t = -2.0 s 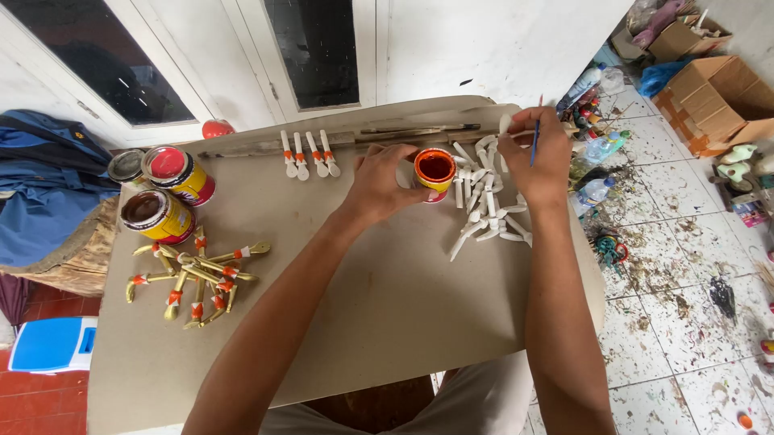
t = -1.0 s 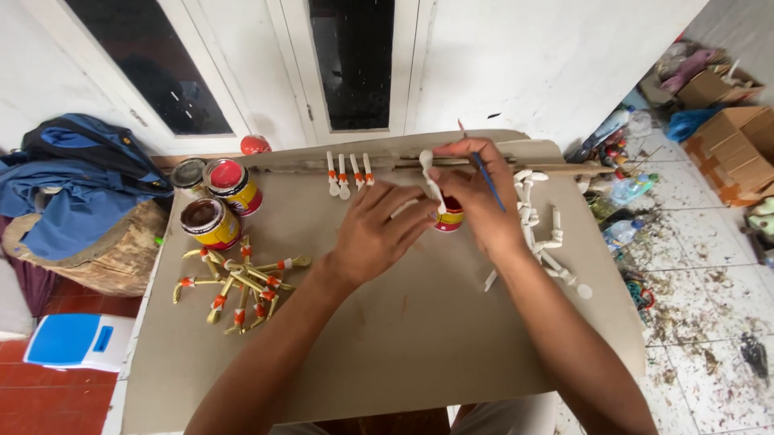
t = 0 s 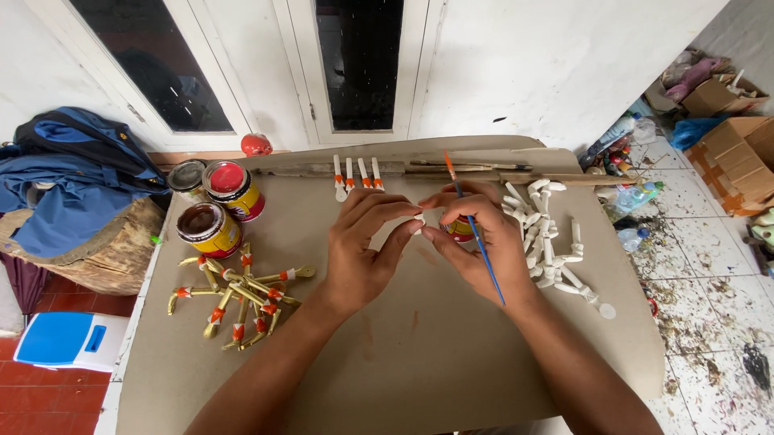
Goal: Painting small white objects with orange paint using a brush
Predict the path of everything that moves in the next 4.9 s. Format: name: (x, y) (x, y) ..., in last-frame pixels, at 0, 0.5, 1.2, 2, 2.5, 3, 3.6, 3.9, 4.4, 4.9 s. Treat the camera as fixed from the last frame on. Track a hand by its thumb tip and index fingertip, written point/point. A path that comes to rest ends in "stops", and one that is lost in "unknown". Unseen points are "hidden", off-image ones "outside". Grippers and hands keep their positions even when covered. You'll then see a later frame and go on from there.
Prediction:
blue-handled paintbrush: (475, 231) (470, 234) (538, 175) (503, 188) (549, 171) (548, 177) (534, 180) (539, 177) (544, 177) (547, 171)
small white puppet limb piece: (418, 224) (418, 221) (418, 221) (419, 226) (413, 219) (413, 219) (411, 217) (412, 218) (412, 218) (404, 216)
left hand: (418, 219)/(420, 210) (424, 224)/(426, 210) (417, 222)/(421, 215) (414, 227)/(421, 220) (411, 222)/(416, 215) (410, 223)/(415, 216) (410, 220)/(415, 214) (411, 222)/(416, 216) (411, 221)/(416, 215) (400, 209)/(398, 200)
right hand: (424, 231)/(440, 222) (423, 229)/(439, 229) (504, 184)/(517, 183) (476, 194)/(484, 192) (513, 171)/(535, 174) (518, 180)/(524, 167) (521, 186)/(513, 178) (523, 181)/(517, 176) (527, 184)/(520, 177) (521, 177)/(520, 178)

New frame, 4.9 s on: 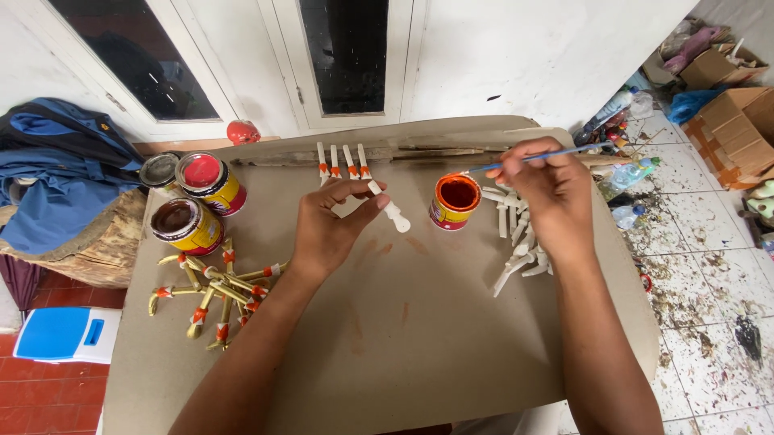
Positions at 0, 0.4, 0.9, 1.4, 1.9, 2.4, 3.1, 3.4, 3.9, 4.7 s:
blue-handled paintbrush: (535, 157) (512, 202) (501, 216) (495, 224) (488, 225) (490, 222) stops
left hand: (385, 199)/(383, 190) (389, 203)/(384, 198) (394, 209)/(384, 204) (395, 210)/(388, 204) (394, 212)/(390, 204) (394, 213)/(392, 201) stops
right hand: (508, 164)/(508, 164) (478, 199)/(492, 196) (458, 229)/(472, 216) (446, 230)/(465, 229) (441, 230)/(459, 229) (443, 225)/(460, 227) (448, 222)/(466, 225) stops

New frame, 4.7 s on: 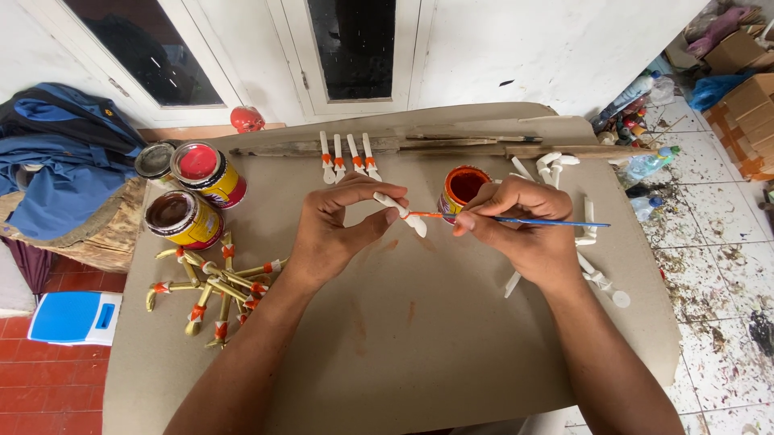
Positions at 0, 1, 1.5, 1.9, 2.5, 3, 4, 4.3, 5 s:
blue-handled paintbrush: (509, 220) (508, 222) (515, 218) (514, 219) (512, 218) (515, 227) (504, 237) (496, 239) (495, 239)
left hand: (397, 214)/(403, 195) (398, 215)/(402, 189) (397, 215)/(402, 190) (396, 215)/(402, 189) (398, 215)/(403, 191) (396, 208)/(382, 203) (399, 206)/(375, 212) stops
right hand: (458, 221)/(479, 225) (457, 224)/(477, 227) (465, 218)/(487, 221) (463, 220)/(484, 224) (461, 219)/(483, 223) (461, 228)/(482, 231) (448, 229)/(469, 237) (443, 232)/(464, 240) (442, 232)/(462, 241)

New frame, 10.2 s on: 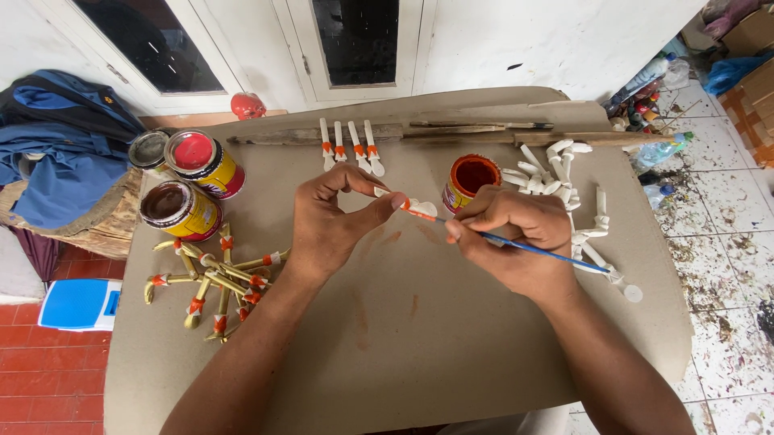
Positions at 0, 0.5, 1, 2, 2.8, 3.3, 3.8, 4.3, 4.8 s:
blue-handled paintbrush: (508, 242) (510, 239) (506, 243) (517, 236) (510, 239) (519, 231) stops
left hand: (401, 201)/(383, 201) (401, 203)/(379, 203) (402, 201)/(379, 203) (403, 201)/(385, 201) (402, 204)/(387, 200) (404, 204)/(394, 195) (406, 205)/(396, 195) (407, 207)/(404, 189) (407, 205)/(405, 189)
right hand: (449, 227)/(468, 238) (451, 218)/(475, 235) (449, 221)/(471, 240) (454, 220)/(478, 237) (451, 222)/(472, 238) (460, 212)/(483, 229) (455, 219)/(482, 233) (462, 210)/(488, 225) (457, 213)/(481, 228)

